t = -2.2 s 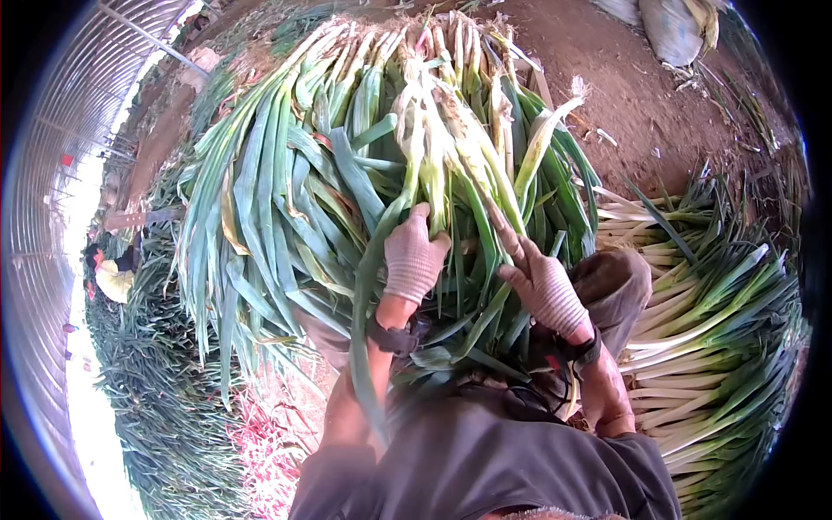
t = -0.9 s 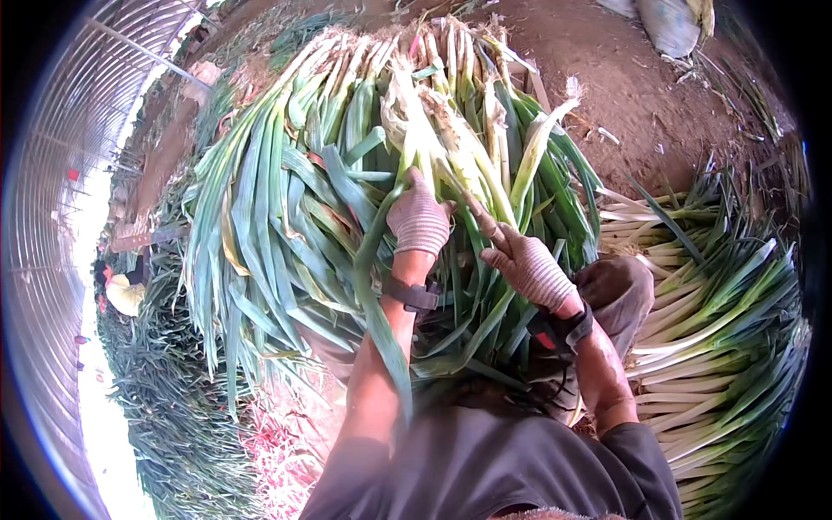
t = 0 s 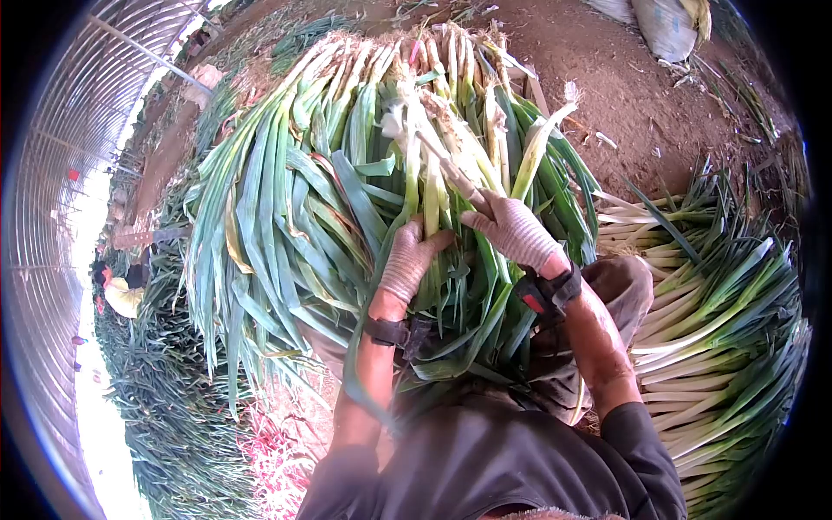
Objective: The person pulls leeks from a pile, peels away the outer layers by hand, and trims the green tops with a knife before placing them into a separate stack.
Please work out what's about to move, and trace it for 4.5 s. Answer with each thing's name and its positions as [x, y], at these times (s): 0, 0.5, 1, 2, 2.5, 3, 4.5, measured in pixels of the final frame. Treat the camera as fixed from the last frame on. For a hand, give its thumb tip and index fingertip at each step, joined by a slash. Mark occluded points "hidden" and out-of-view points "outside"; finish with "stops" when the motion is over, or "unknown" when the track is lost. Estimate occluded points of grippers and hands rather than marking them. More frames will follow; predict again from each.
air nozzle tool with yellow hose: [472, 194] [503, 281] [505, 265] [485, 299] [489, 325] stops
thick leek with bushy roots: [413, 175] [393, 191] [396, 188] [378, 169] [373, 175] [320, 156] [414, 146]
slender curved leek: hidden hidden hidden hidden [421, 157] [363, 66] [508, 138]
left hand: [452, 236]/[448, 223] [421, 225]/[412, 217] [421, 227]/[408, 230] [407, 208]/[396, 208] [399, 227]/[386, 219] [364, 203]/[361, 203] [448, 65]/[443, 61]
right hand: [468, 215]/[478, 201] [498, 309]/[507, 279] [485, 295]/[498, 270] [474, 316]/[484, 282] [412, 198]/[440, 192] [421, 126]/[433, 113] [485, 194]/[481, 167]

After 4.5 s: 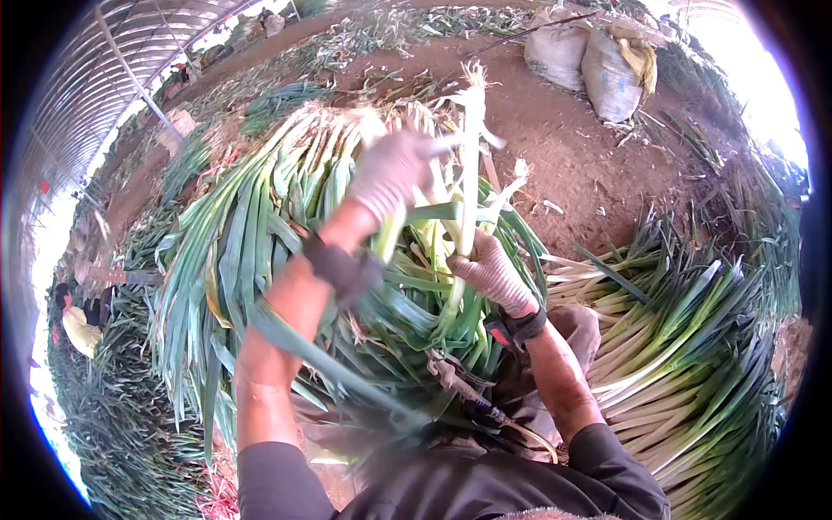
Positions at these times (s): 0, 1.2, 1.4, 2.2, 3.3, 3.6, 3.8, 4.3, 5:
thick leek with bushy roots: [393, 221] [506, 202] [511, 192] [464, 241] [500, 220] [494, 194] [483, 189] [372, 123] [274, 91]
slender curved leek: [468, 214] [561, 258] [558, 240] [570, 280] [560, 247] [562, 243] [557, 246] [574, 207] [607, 200]
left hand: [425, 154]/[420, 150] [221, 97]/[218, 94] [351, 197]/[344, 162] [311, 98]/[306, 100] [346, 78]/[346, 76] [492, 201]/[470, 202] [484, 160]/[480, 156] [378, 85]/[379, 94] [133, 34]/[156, 34]
right hand: [449, 262]/[445, 239] [523, 281]/[517, 266] [521, 264]/[514, 256] [513, 322]/[503, 295] [510, 295]/[506, 279] [514, 278]/[510, 255] [510, 284]/[505, 259] [547, 212]/[536, 218] [601, 181]/[577, 188]

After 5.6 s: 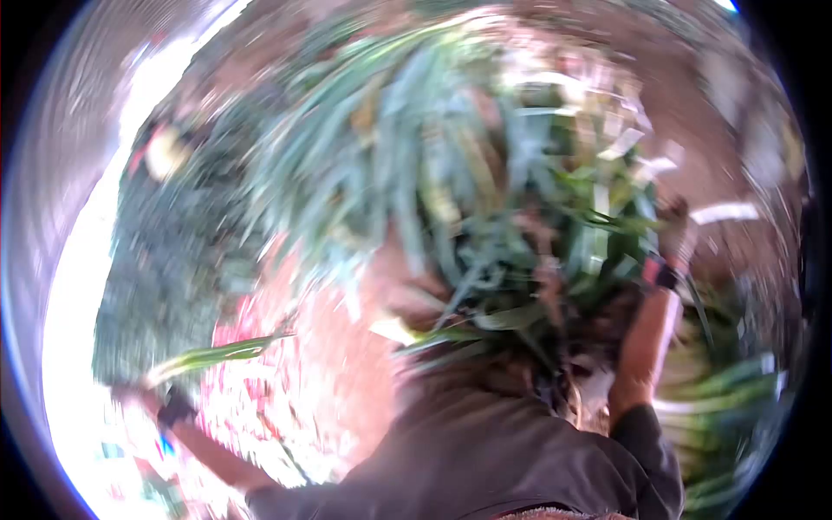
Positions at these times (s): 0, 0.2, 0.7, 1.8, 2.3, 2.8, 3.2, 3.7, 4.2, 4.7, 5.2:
thick leek with bushy roots: [195, 360] [225, 415] [274, 412] hidden hidden hidden hidden hidden hidden hidden hidden
slender curved leek: [695, 217] [693, 215] [692, 214] [654, 270] [621, 262] [779, 339] hidden hidden hidden hidden hidden
leek with long white stalk: hidden hidden hidden hidden hidden hidden [595, 198] [595, 198] [602, 177] [592, 166] [614, 145]
leek outer sheath with leaves: hidden hidden hidden hidden hidden hidden hidden hidden [587, 148] [563, 129] [481, 87]
left hand: [108, 353]/[111, 356] [181, 375]/[181, 371] [259, 398]/[259, 400] [616, 289]/[604, 267] [587, 290]/[576, 275] [572, 171]/[579, 161] [524, 128]/[509, 73] [538, 149]/[540, 148] [521, 37]/[516, 13] [587, 111]/[582, 104] [451, 9]/[457, 23]
right hand: [676, 203]/[663, 204] [682, 192]/[675, 203] [680, 196]/[670, 208] [748, 264]/[736, 261] [674, 269]/[699, 229] [769, 410]/[778, 391] outside [633, 210]/[642, 209] [585, 189]/[605, 186] [573, 197]/[588, 188] [618, 210]/[607, 221]

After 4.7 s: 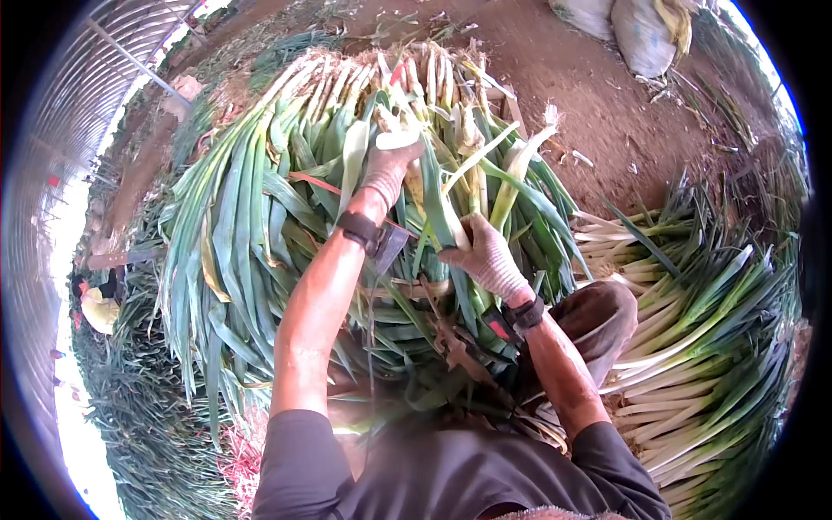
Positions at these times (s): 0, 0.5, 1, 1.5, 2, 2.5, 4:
leek with long white stalk: [449, 214] [457, 192] [467, 178] [466, 224] [458, 185] [500, 304] [729, 435]
leek with loose pale skin: hidden hidden hidden [477, 197] [477, 197] [519, 215] [492, 175]
leek outer sheath with leaves: [410, 169] [316, 158] [379, 173] stops
left hand: [425, 141]/[418, 132] [247, 97]/[259, 108] [495, 260]/[491, 247] [280, 102]/[246, 89] [389, 270]/[371, 252] [507, 344]/[498, 325] [484, 224]/[485, 222]
right hand: [444, 253]/[459, 230] [494, 260]/[489, 270] [472, 228]/[479, 213] [472, 272]/[479, 256] [492, 152]/[465, 129] [502, 265]/[517, 235] [489, 209]/[491, 202]

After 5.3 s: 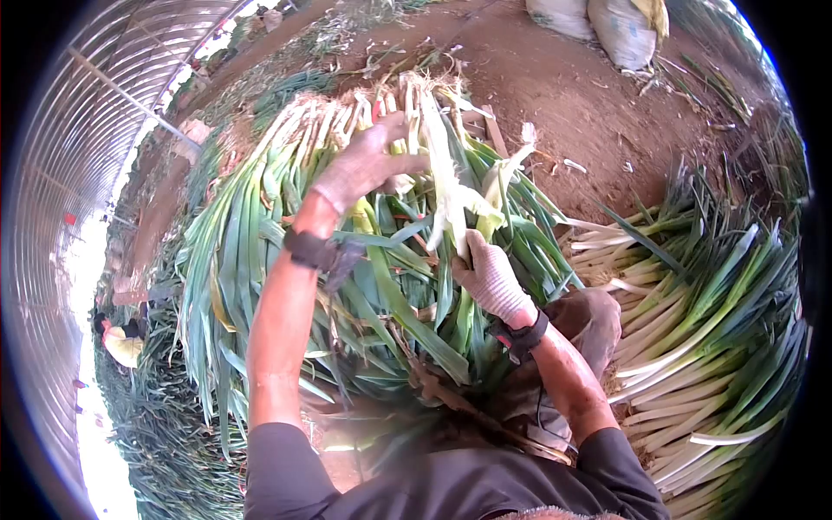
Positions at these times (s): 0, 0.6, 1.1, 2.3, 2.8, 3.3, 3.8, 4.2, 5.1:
leek with loose pale skin: [450, 201] [404, 210] [418, 214] [715, 145] hidden hidden hidden hidden hidden
white-stemmed leek: hidden hidden hidden hidden hidden [456, 205] [449, 211] [426, 232] [474, 263]
bent yellow-green leek: [501, 179] [501, 179] [501, 179] [501, 179] [501, 179] [501, 179] [501, 179] [501, 179] [528, 221]
leek outer sheath with leaves: hidden [337, 174] [343, 201] hidden hidden hidden hidden hidden hidden
left hand: [428, 170]/[404, 124] [292, 96]/[297, 88] [435, 210]/[426, 192] [375, 164]/[343, 139] [392, 213]/[391, 205] [476, 221]/[453, 203] [454, 219]/[443, 198] [396, 156]/[397, 152] [513, 272]/[496, 248]
right hand: [459, 259]/[467, 250] [437, 272]/[438, 275] [437, 275]/[436, 269] [694, 227]/[699, 193] [652, 396]/[665, 385] [739, 335]/[748, 323] [455, 229]/[459, 225] [428, 260]/[431, 260] [460, 295]/[470, 282]

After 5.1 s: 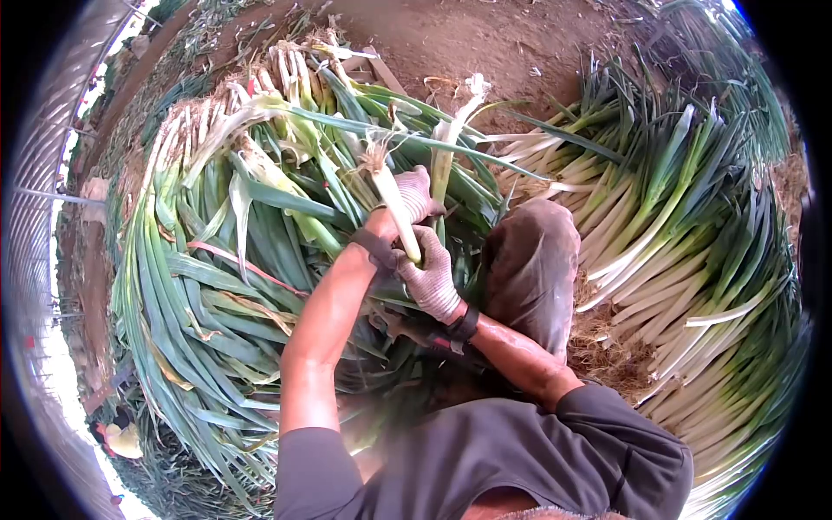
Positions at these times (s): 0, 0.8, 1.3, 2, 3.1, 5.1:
white-stemmed leek: [399, 214] [411, 159] [399, 134] [359, 117] [322, 87] hidden
bent yellow-green leek: [445, 149] [453, 158] [416, 139] [407, 146] [370, 88] hidden
left hand: [445, 210]/[419, 190] [337, 152]/[331, 147] [349, 150]/[343, 145] [370, 132]/[361, 139] [257, 194]/[236, 191] unknown
right hand: [396, 254]/[402, 236] [426, 202]/[428, 192] [402, 181]/[408, 169] [385, 182]/[386, 164] [333, 147]/[342, 159] unknown

